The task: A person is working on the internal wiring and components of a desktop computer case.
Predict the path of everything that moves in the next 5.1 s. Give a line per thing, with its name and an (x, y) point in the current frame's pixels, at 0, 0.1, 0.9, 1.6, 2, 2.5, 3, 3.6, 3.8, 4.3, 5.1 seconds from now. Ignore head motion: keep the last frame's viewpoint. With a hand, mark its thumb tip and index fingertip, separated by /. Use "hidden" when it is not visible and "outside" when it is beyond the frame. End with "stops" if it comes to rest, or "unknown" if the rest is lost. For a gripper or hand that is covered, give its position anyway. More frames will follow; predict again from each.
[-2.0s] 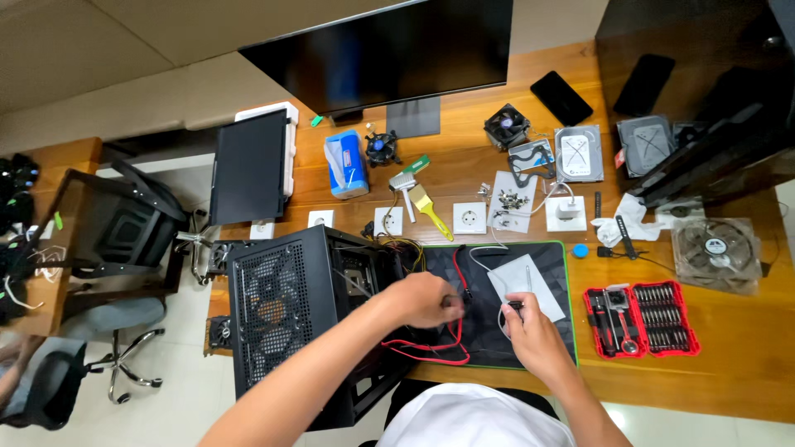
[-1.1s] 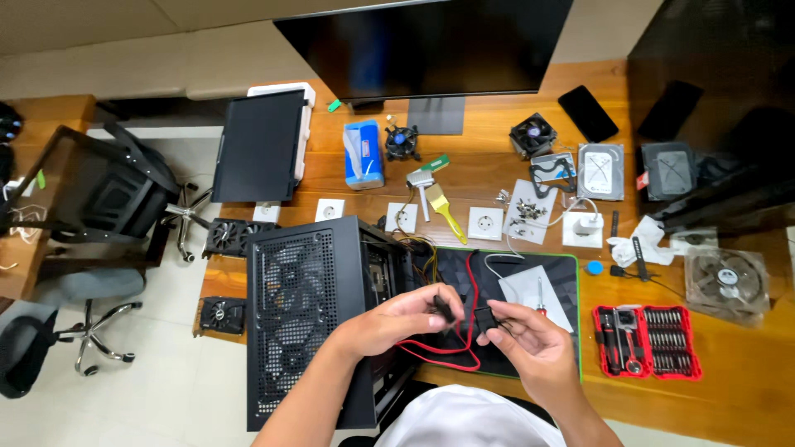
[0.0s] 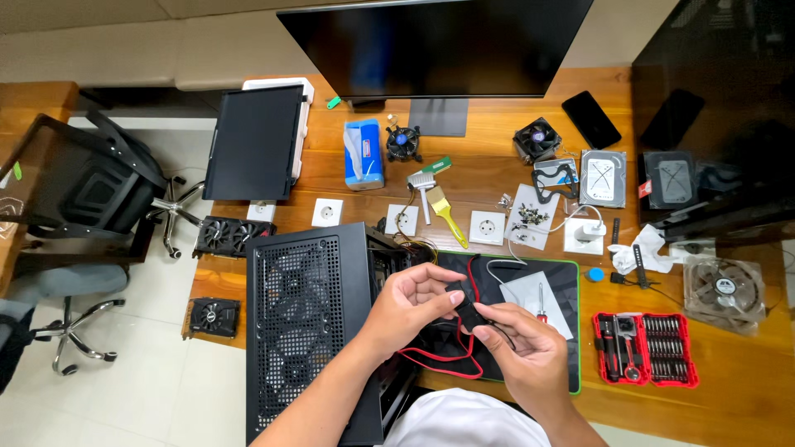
black Molex fan connector with thin wire: (457, 299) (457, 299) (459, 298) (465, 326) (465, 323) (468, 308) (467, 319) (464, 324) (464, 323) (400, 302) (363, 263)
black Molex fan connector with thin wire: (473, 318) (474, 318) (477, 325) (486, 332) (487, 331) (480, 329) (474, 339) (471, 343) (471, 342) (425, 307) (384, 267)
left hand: (460, 297)/(463, 283) (460, 297)/(461, 284) (461, 306)/(452, 291) (461, 323)/(471, 321) (464, 333)/(482, 300) (462, 319)/(478, 265) (480, 361)/(492, 294) (477, 361)/(484, 313) (478, 359)/(483, 316) (439, 329)/(422, 293) (390, 278)/(385, 260)
right hand: (478, 333)/(479, 307) (480, 332)/(480, 307) (485, 341)/(488, 323) (505, 332)/(488, 318) (505, 335)/(493, 319) (489, 342)/(490, 322) (486, 350)/(484, 335) (480, 353)/(483, 339) (480, 354)/(481, 337) (486, 277)/(480, 276) (416, 274)/(420, 272)

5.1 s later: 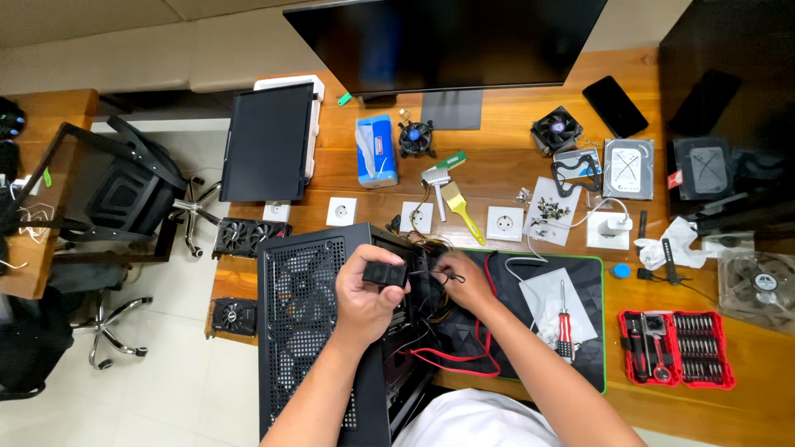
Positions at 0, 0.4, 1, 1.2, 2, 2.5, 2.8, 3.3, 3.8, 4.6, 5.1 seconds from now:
black Molex fan connector with thin wire: (375, 272) (392, 283) (384, 277) (385, 277) (426, 309) (434, 311) (439, 312) (450, 329) (454, 320) (450, 322) (456, 327)
black Molex fan connector with thin wire: (396, 276) (415, 284) (408, 279) (408, 278) (451, 314) (459, 316) (464, 317) (474, 334) (471, 337) (461, 348) (458, 352)
black Molex fan connector with thin wire: hidden hidden hidden hidden (609, 356) (621, 321) (615, 339) (508, 348) (497, 360) (471, 371) (459, 375)
left hand: (403, 288)/(397, 267) (429, 299)/(415, 273) (416, 291)/(407, 266) (417, 291)/(408, 266) (456, 329)/(447, 300) (464, 333)/(455, 303) (467, 333)/(459, 302) (480, 351)/(477, 322) (466, 345)/(482, 329) (449, 330)/(479, 340) (457, 323)/(474, 353)
right hand: (430, 274)/(435, 272) (477, 290)/(484, 290) (508, 282)/(507, 280) (539, 307)/(541, 300) (561, 345)/(564, 337) (607, 332)/(592, 290) (618, 355)/(617, 284) (505, 382)/(499, 307) (506, 375)/(484, 339) (484, 374)/(463, 370) (459, 385)/(472, 352)

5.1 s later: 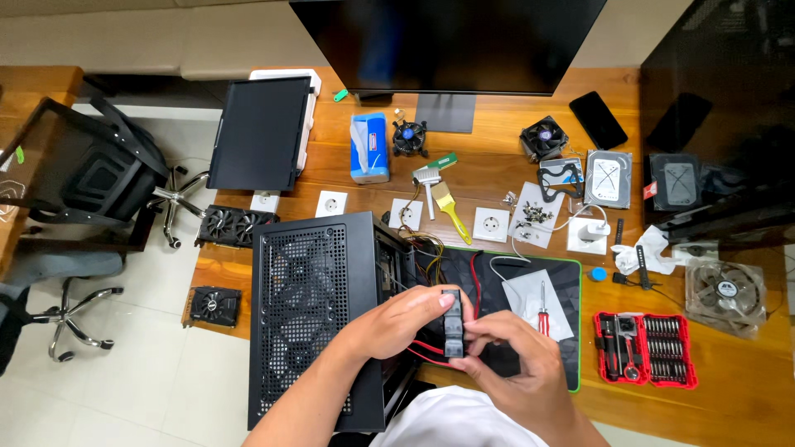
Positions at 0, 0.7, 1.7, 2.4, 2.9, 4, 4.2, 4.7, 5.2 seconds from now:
black Molex fan connector with thin wire: (452, 303) (455, 308) (381, 247) (321, 257) (292, 265) (298, 267) (298, 267) (315, 264) (327, 267)
black Molex fan connector with thin wire: (453, 327) (454, 329) (401, 256) (341, 268) (312, 278) (313, 277) (314, 276) (330, 273) (343, 275)
black Molex fan connector with thin wire: (453, 348) (453, 349) (421, 264) (359, 278) (330, 289) (327, 284) (329, 284) (345, 280) (358, 283)
yellow and black power supply cable: (431, 261) (431, 261) (431, 261) (431, 261) (400, 255) (365, 283) (315, 274) (410, 303) (422, 309)
left hand: (455, 296)/(469, 328) (457, 302)/(464, 336) (377, 249)/(405, 241) (309, 258)/(350, 256) (279, 273)/(324, 269) (300, 271)/(336, 265) (300, 269)/(335, 264) (321, 269)/(354, 262) (328, 275)/(363, 270)
right hand: (452, 360)/(467, 327) (455, 351)/(465, 307) (492, 306)/(494, 283) (443, 300)/(435, 294) (428, 304)/(432, 303) (416, 358)/(428, 335) (413, 333)/(411, 328) (454, 262)/(456, 250) (489, 260)/(491, 266)

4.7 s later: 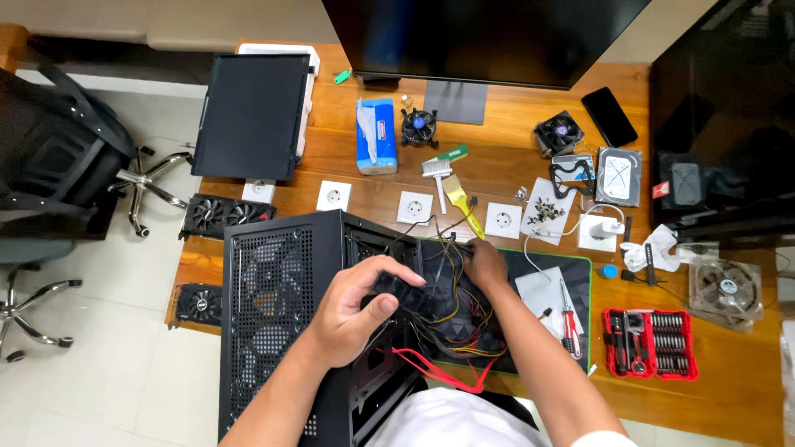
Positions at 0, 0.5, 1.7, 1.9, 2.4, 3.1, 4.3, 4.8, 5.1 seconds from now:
black Molex fan connector with thin wire: (383, 283) (394, 285) (429, 281) stops
black Molex fan connector with thin wire: (401, 293) (413, 295) (448, 290) stops
black Molex fan connector with thin wire: (419, 302) (431, 303) (468, 301) stops
yellow and black power supply cable: (460, 315) (480, 324) (531, 330) (531, 330) (531, 330) (531, 330) (539, 347) (574, 329) (592, 326)
left hand: (398, 292)/(421, 278) (404, 297)/(428, 285) (443, 290)/(457, 276) (439, 290)/(453, 277) (440, 287)/(454, 274) (442, 289)/(456, 276) (443, 286)/(457, 275) (438, 290)/(452, 277) (436, 290)/(451, 277)
right hand: (465, 258)/(467, 245) (501, 257)/(503, 263) (555, 338)/(558, 334) (560, 331)/(561, 330) (547, 325)/(550, 328) (540, 329)/(542, 330) (520, 317)/(524, 309) (561, 304)/(562, 297) (604, 295)/(600, 286)

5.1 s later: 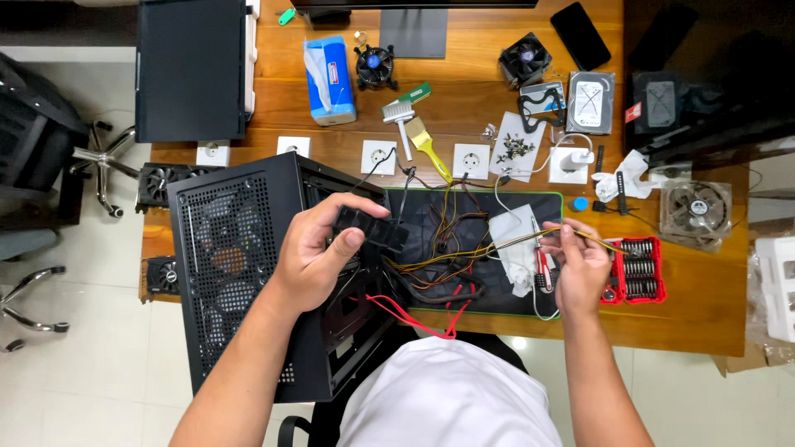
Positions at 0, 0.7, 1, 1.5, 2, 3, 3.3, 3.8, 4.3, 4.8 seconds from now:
black Molex fan connector with thin wire: (350, 220) (353, 221) (333, 220) (209, 190) (221, 193) stops
black Molex fan connector with thin wire: (375, 230) (375, 230) (359, 228) (232, 192) (245, 197) stops
black Molex fan connector with thin wire: (396, 237) (396, 238) (383, 235) (256, 195) (267, 202) stops
yellow and black power supply cable: (497, 246) (547, 250) (511, 274) (532, 227) hidden hidden hidden hidden hidden (497, 247)
left hand: (359, 231)/(381, 216) (359, 236)/(381, 224) (337, 226)/(364, 209) (184, 202)/(228, 167) (197, 202)/(241, 172) stops
right hand: (567, 227)/(563, 218) (571, 228)/(561, 214) (545, 232)/(541, 223) (524, 215)/(524, 187) (498, 223)/(497, 184) (478, 230)/(462, 192) (477, 233)/(461, 196) (475, 233)/(467, 208) (527, 218)/(518, 189) (559, 227)/(557, 212)

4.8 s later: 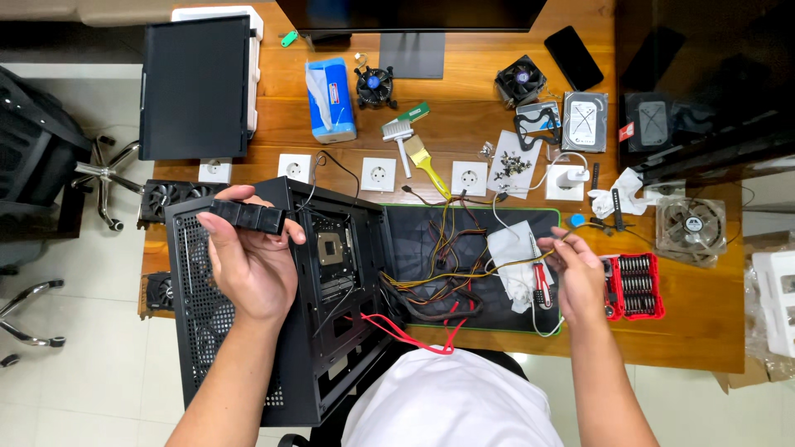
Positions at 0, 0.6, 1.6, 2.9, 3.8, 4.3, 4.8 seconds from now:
black Molex fan connector with thin wire: (224, 211) (230, 212) (230, 239) (225, 255) (212, 242) (209, 239) (221, 241)
black Molex fan connector with thin wire: (248, 216) (254, 217) (260, 246) (255, 265) (242, 251) (239, 251) (249, 252)
black Molex fan connector with thin wire: (272, 221) (277, 221) (288, 253) (282, 274) (268, 260) (265, 261) (272, 262)
yellow and black power supply cable: (494, 269) (492, 274) (440, 281) (353, 238) (350, 252) (332, 239) (324, 251)
left hand: (200, 218)/(247, 190) (208, 220)/(253, 193) (204, 253)/(259, 225) (203, 271)/(255, 247) (185, 252)/(241, 233) (183, 249)/(239, 231) (208, 247)/(262, 239)
right hand: (557, 244)/(555, 228) (528, 252)/(528, 226) (462, 260)/(469, 227) (323, 230)/(322, 247) (347, 255)/(344, 246) (323, 237)/(315, 240) (294, 247)/(285, 239)

